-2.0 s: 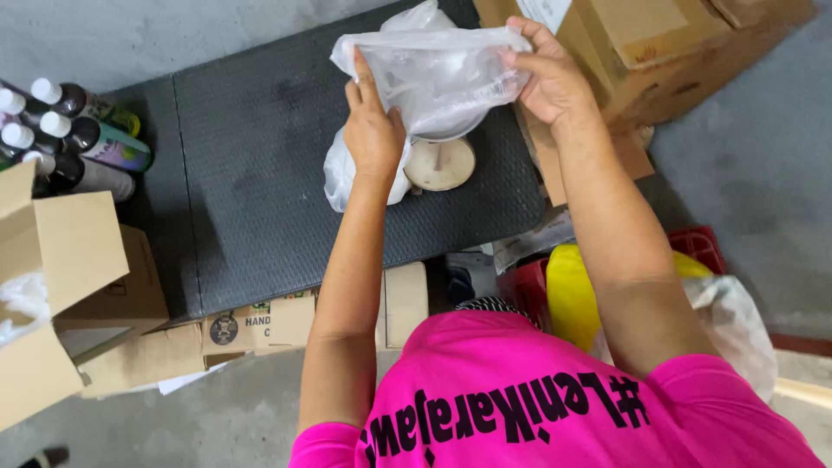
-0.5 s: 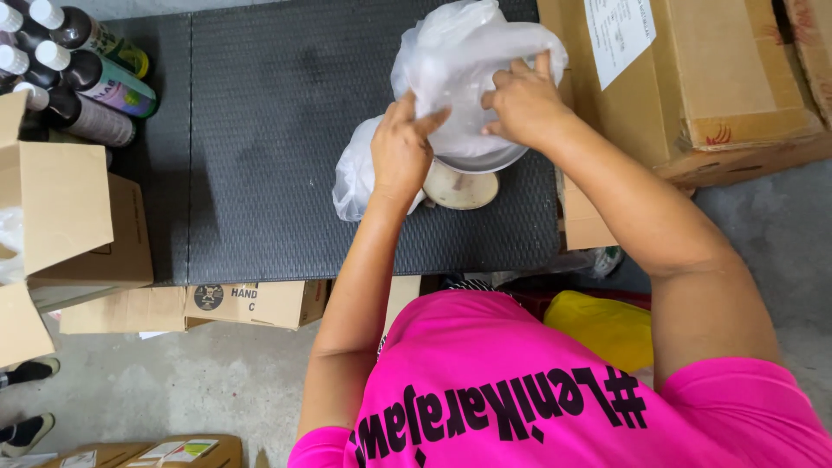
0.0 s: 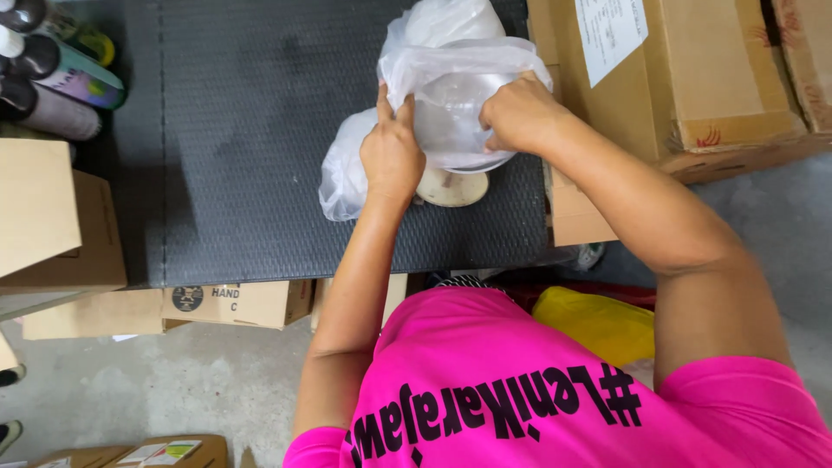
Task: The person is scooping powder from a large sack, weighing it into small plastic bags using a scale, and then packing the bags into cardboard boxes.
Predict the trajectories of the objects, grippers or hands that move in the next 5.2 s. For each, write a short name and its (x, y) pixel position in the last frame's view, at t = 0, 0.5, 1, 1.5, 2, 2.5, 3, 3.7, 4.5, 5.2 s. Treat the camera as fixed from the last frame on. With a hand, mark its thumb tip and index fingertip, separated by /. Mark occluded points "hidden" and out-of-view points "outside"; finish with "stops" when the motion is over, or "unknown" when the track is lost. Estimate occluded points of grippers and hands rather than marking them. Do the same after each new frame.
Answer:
clear plastic bag: (462, 97) (474, 106) (489, 128) (478, 121) (476, 117) (479, 102) (500, 65) stops
red plastic scoop: hidden hidden hidden hidden hidden hidden (633, 410) (633, 410) (626, 434) (631, 467)
left hand: (404, 137)/(407, 95) (438, 146)/(455, 125) (488, 165)/(484, 112) (468, 166)/(463, 106) (474, 158)/(462, 117) (464, 145)/(475, 103) (430, 260)/(447, 229) (480, 444)/(511, 430) outside/(636, 437) (615, 459)/(607, 450)
right hand: (491, 154)/(488, 131) (498, 130)/(484, 119) (548, 169)/(542, 167) (498, 147)/(499, 118) (500, 147)/(509, 131) (497, 143)/(489, 125) (442, 268)/(455, 240) (483, 441)/(500, 436) outside outside

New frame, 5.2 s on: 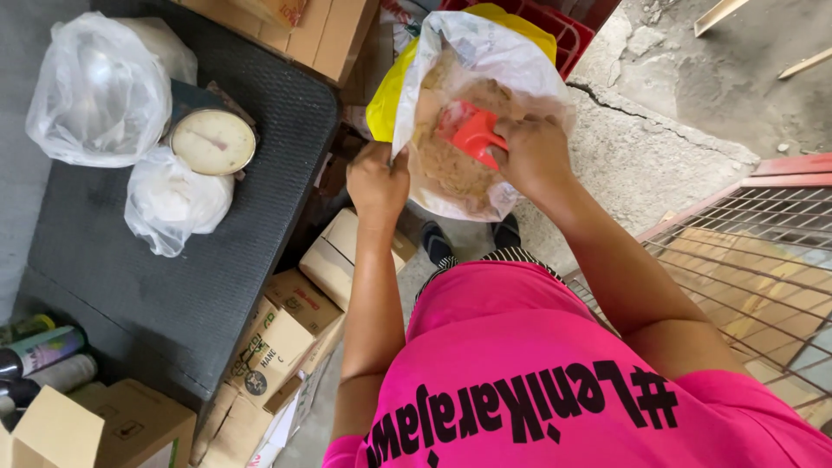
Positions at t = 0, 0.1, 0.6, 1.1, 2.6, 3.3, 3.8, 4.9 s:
red plastic scoop: (476, 134) (465, 126) (449, 111) (446, 129) (115, 134) (94, 148) (76, 152) (204, 73)
left hand: (405, 150)/(395, 155) (406, 151)/(398, 149) (408, 145)/(397, 144) (371, 175)/(354, 158) (84, 260)/(47, 253) (89, 210)/(59, 214) (85, 210)/(64, 212) (191, 174)/(156, 144)
right hand: (491, 152)/(498, 136) (481, 146)/(484, 131) (465, 135)/(464, 121) (468, 141)/(471, 130) (77, 142)/(78, 136) (66, 150)/(43, 139) (52, 164)/(51, 153) (198, 87)/(198, 78)

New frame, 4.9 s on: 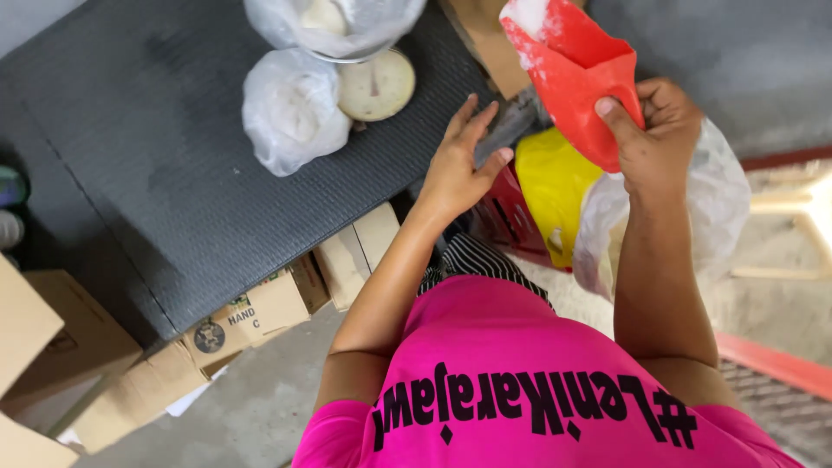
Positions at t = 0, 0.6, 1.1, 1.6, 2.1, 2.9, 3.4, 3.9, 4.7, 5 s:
red plastic scoop: (575, 78) outside (703, 279) (678, 248) (675, 247) (676, 228) (703, 249) (655, 185) outside outside
left hand: (507, 153)/(494, 103) (669, 228)/(687, 187) (661, 274)/(682, 238) (659, 280)/(660, 238) (660, 285)/(662, 240) (654, 282)/(655, 237) (643, 269)/(643, 224) (550, 209)/(532, 159) (410, 98)/(396, 82) (400, 90)/(381, 67)
right hand: (606, 101)/(619, 98) outside (699, 304)/(722, 296) (674, 268)/(691, 261) (671, 267)/(689, 258) (675, 249)/(689, 240) (715, 279)/(733, 276) (685, 212)/(704, 212) outside outside

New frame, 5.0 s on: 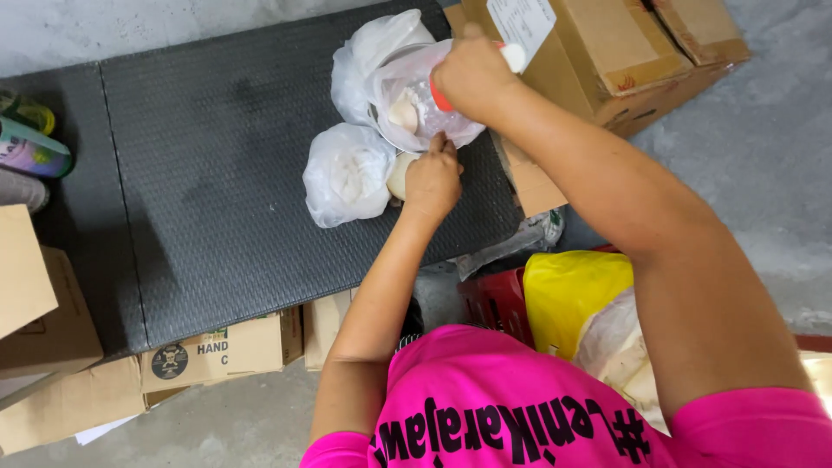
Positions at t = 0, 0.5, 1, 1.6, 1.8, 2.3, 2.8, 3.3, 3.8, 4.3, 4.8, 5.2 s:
red plastic scoop: (445, 86) (458, 79) (544, 119) (816, 386) outside (672, 433) (655, 385) (675, 385) (671, 351) (685, 374) (732, 427) (679, 325)
left hand: (457, 169)/(448, 146) (457, 165)/(445, 138) (519, 209)/(519, 168) (692, 322)/(713, 290) (742, 373)/(776, 346) (742, 394)/(795, 390) (742, 352)/(742, 352) (778, 371)/(776, 373) (765, 370)/(770, 373) (780, 386)/(798, 383) outside (674, 269)/(687, 249)
right hand: (455, 81)/(460, 84) (470, 71)/(475, 70) (572, 137)/(585, 132) (831, 425)/outside outside (672, 456)/(662, 441) (639, 396)/(646, 399) (650, 398)/(664, 403) (649, 365)/(660, 366) (666, 393)/(673, 398) (713, 463)/(716, 467) (672, 363)/(677, 363)

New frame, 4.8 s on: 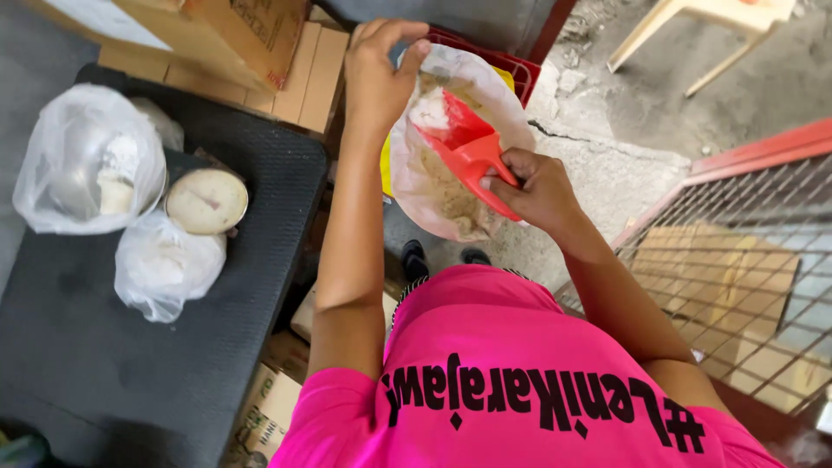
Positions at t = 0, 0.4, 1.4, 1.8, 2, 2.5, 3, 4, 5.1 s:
red plastic scoop: (468, 147) (330, 156) (95, 198) (107, 191) (113, 188) (131, 179) (353, 108) (412, 125) (425, 138)
left hand: (424, 46)/(419, 31) (244, 152)/(223, 138) (144, 268)/(123, 256) (161, 251)/(161, 244) (159, 259)/(151, 252) (84, 276)/(47, 265) (277, 173)/(250, 147) (367, 170)/(358, 144) (373, 163)/(359, 145)
right hand: (487, 181)/(498, 178) (362, 177)/(368, 172) (88, 185)/(96, 162) unknown

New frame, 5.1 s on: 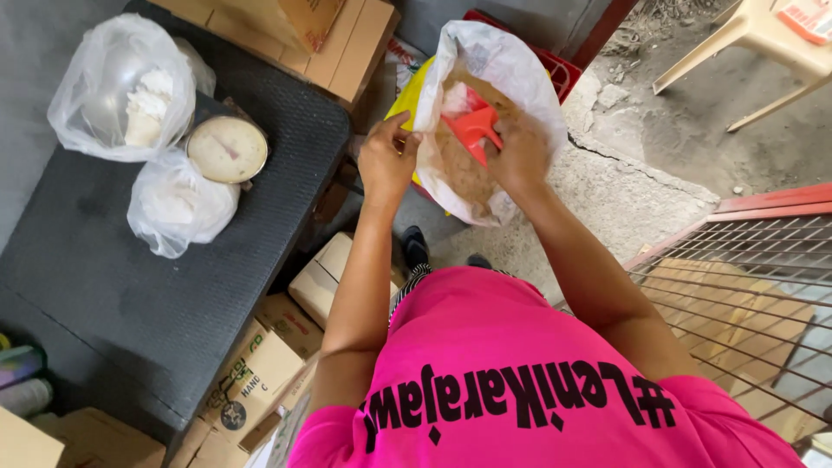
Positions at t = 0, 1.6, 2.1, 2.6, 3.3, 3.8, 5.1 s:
red plastic scoop: (472, 121) hidden hidden hidden (312, 79) (444, 128) (427, 159)
left hand: (418, 137)/(407, 116) (115, 213)/(66, 205) (128, 205)/(89, 202) (76, 223)/(38, 220) (241, 128)/(201, 104) (346, 169)/(325, 146) (358, 181)/(336, 155)

